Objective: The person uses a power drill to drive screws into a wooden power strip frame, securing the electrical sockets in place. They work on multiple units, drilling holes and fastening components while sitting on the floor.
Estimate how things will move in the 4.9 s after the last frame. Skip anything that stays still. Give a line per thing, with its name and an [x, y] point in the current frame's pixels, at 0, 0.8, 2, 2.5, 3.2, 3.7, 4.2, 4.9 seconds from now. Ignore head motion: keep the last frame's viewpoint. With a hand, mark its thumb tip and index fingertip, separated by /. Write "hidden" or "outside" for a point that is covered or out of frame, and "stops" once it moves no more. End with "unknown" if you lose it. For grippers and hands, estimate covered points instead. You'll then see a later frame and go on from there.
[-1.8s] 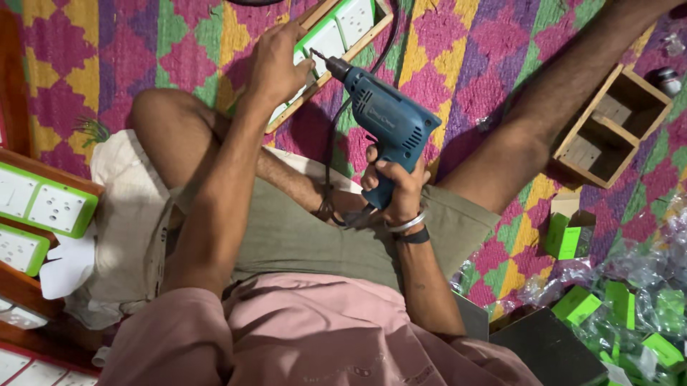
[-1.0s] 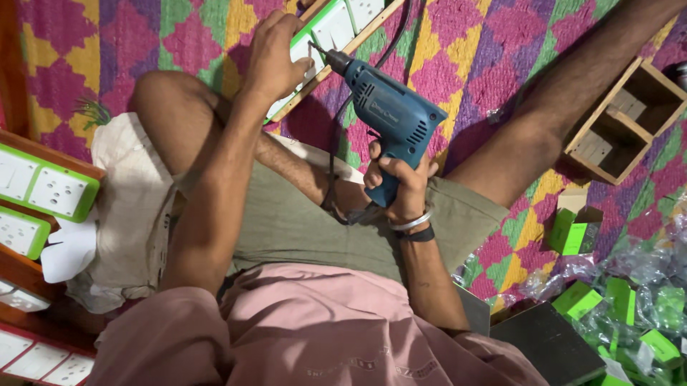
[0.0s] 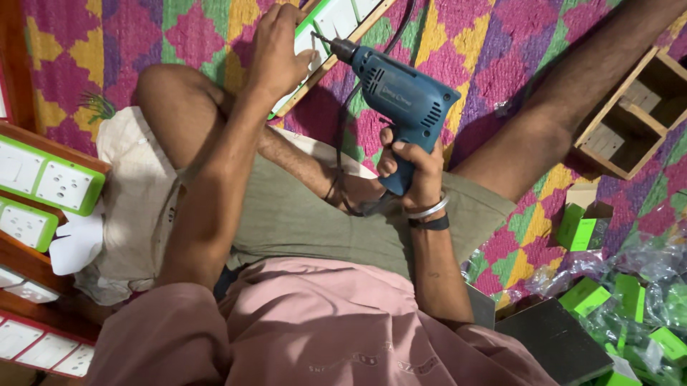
blue corded power drill: [404, 96] [407, 93] [461, 81] [472, 98] stops
green-faced wooden power strip: [331, 24] [330, 25] [322, 16] [316, 18] [322, 30] [331, 51] stops
yellow-handled screwdriver: hidden hidden hidden hidden outside [390, 91] [357, 78] [356, 66]
left hand: [311, 50]/[300, 22] [314, 49]/[300, 22] [307, 48]/[291, 6] [297, 60]/[290, 25] [313, 54]/[295, 23] [318, 69]/[303, 38] [325, 66]/[308, 38] [326, 66]/[309, 35]
right hand: [399, 146]/[396, 117] [401, 149]/[397, 118] [442, 112]/[465, 102] outside outside [404, 131]/[393, 112] [373, 100]/[373, 81] [375, 89]/[369, 66]

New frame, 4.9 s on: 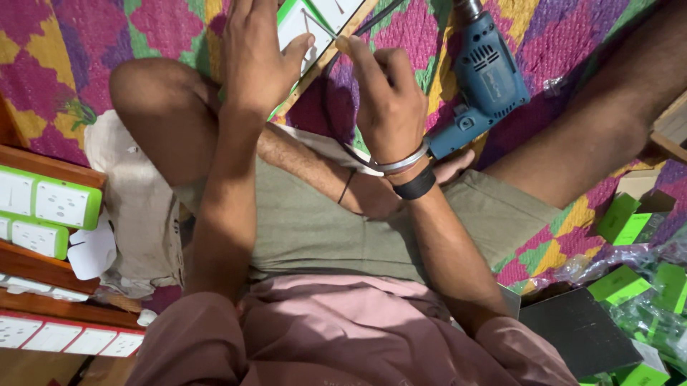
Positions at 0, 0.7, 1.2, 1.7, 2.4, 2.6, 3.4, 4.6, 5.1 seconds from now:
yellow-handled screwdriver: [337, 38] [328, 38] [333, 44] [329, 43] [323, 25] [329, 39] [326, 29] [326, 31] [328, 39]
right hand: [363, 68]/[354, 38] [329, 58]/[348, 47] [334, 54]/[348, 42] [330, 44]/[344, 58] [336, 56]/[333, 33] [327, 35]/[327, 35] [336, 49]/[334, 27] [339, 62]/[334, 37] [342, 43]/[337, 37]

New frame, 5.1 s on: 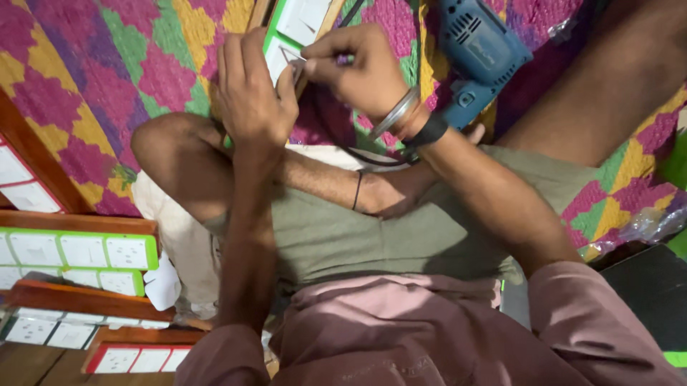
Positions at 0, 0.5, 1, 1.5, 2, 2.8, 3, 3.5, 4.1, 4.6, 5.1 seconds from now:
blue corded power drill: [483, 48] [483, 48] [483, 48] [483, 48] [483, 48] [483, 48] [483, 48] [483, 48] [483, 48] [494, 29] [473, 27]
green-faced wooden power strip: [292, 41] [296, 38] [298, 44] [294, 41] [294, 47] [294, 55] [295, 55] [288, 58] [286, 57] [292, 26] [287, 30]
yellow-handled screwdriver: [302, 59] [300, 52] [300, 68] [298, 63] [301, 71] [306, 52] [304, 51] [301, 61] [312, 54] [361, 58] [361, 58]
left hand: [290, 66]/[263, 29] [292, 64]/[265, 28] [294, 68]/[264, 30] [288, 71]/[261, 32] [290, 72]/[262, 32] [289, 66]/[271, 30] [287, 68]/[271, 33] [285, 73]/[266, 35] [282, 72]/[259, 33] [267, 74]/[241, 41] [261, 73]/[239, 53]
right hand: [315, 59]/[310, 54] [323, 82]/[312, 54] [312, 79]/[306, 64] [314, 82]/[306, 69] [308, 82]/[300, 74] [322, 73]/[311, 53] [322, 71]/[309, 51] [312, 65]/[306, 51] [323, 56]/[319, 37] [463, 63]/[553, 28] [509, 55]/[485, 60]

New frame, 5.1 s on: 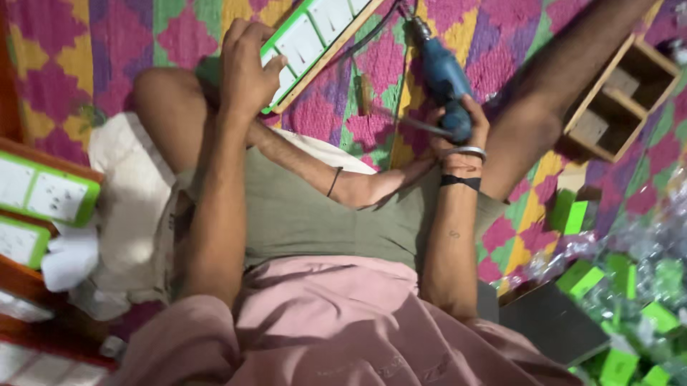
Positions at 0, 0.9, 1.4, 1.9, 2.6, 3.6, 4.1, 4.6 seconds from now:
blue corded power drill: [443, 75] [336, 114] [331, 111] [321, 109] [352, 103] [369, 108] stops
green-faced wooden power strip: [316, 36] [316, 41] [311, 47] [309, 47] [300, 53] [299, 48] [299, 48] [280, 44]
left hand: [283, 64]/[272, 42] [285, 70]/[272, 46] [285, 71]/[273, 40] [285, 74]/[272, 43] [278, 68]/[256, 42] [276, 71]/[254, 43] [275, 71]/[252, 45] [259, 49]/[260, 38]
right hand: [464, 101]/[445, 104] [358, 165]/[380, 114] [356, 159]/[374, 114] [354, 157]/[373, 110] [381, 157]/[375, 123] [419, 162]/[401, 160] stops

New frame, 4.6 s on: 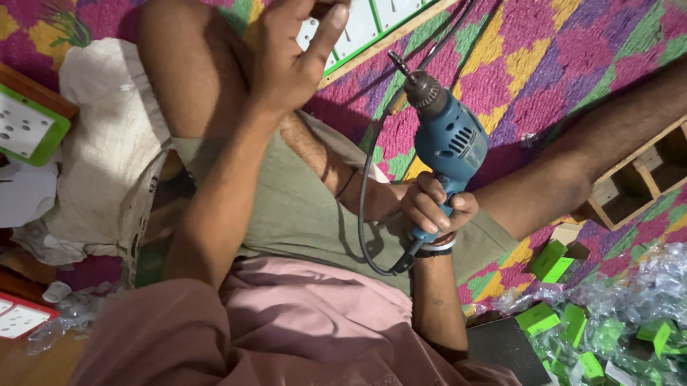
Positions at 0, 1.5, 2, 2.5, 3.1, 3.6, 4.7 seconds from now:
blue corded power drill: [449, 142] [455, 118] [452, 114] [434, 115] [441, 111] [460, 112] [445, 123]
green-faced wooden power strip: [370, 21] [342, 37] [341, 36] [340, 35] [338, 35] [349, 31] [349, 32]
left hand: [344, 19]/[347, 3] [337, 28]/outside unknown
right hand: [460, 200]/[442, 195] [439, 172]/[447, 123] [438, 169]/[442, 121] [430, 180]/[480, 106] [437, 173]/[483, 96] [442, 173]/[451, 127] [426, 185]/[437, 138]

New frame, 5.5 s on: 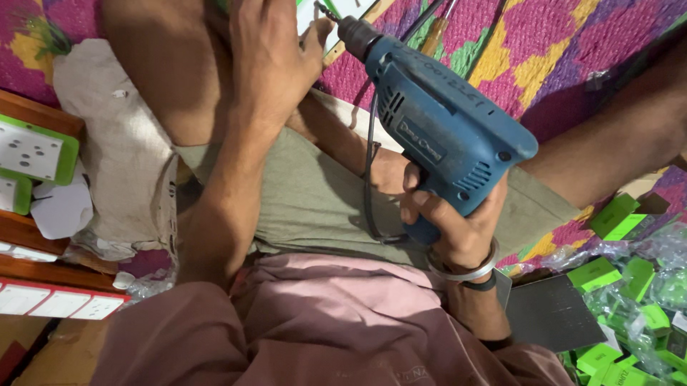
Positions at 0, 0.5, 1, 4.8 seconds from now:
blue corded power drill: [445, 120] [433, 140] [397, 136] [560, 84]
green-faced wooden power strip: [335, 15] [319, 16] [314, 23] hidden
yellow-handled screwdriver: [438, 28] [438, 28] [438, 28] [396, 37]
left hand: [319, 25]/outside [295, 44]/outside [292, 44]/[262, 5] unknown
right hand: [420, 193]/[447, 137] [416, 212]/[430, 150] [384, 209]/[417, 136] [405, 41]/[401, 40]

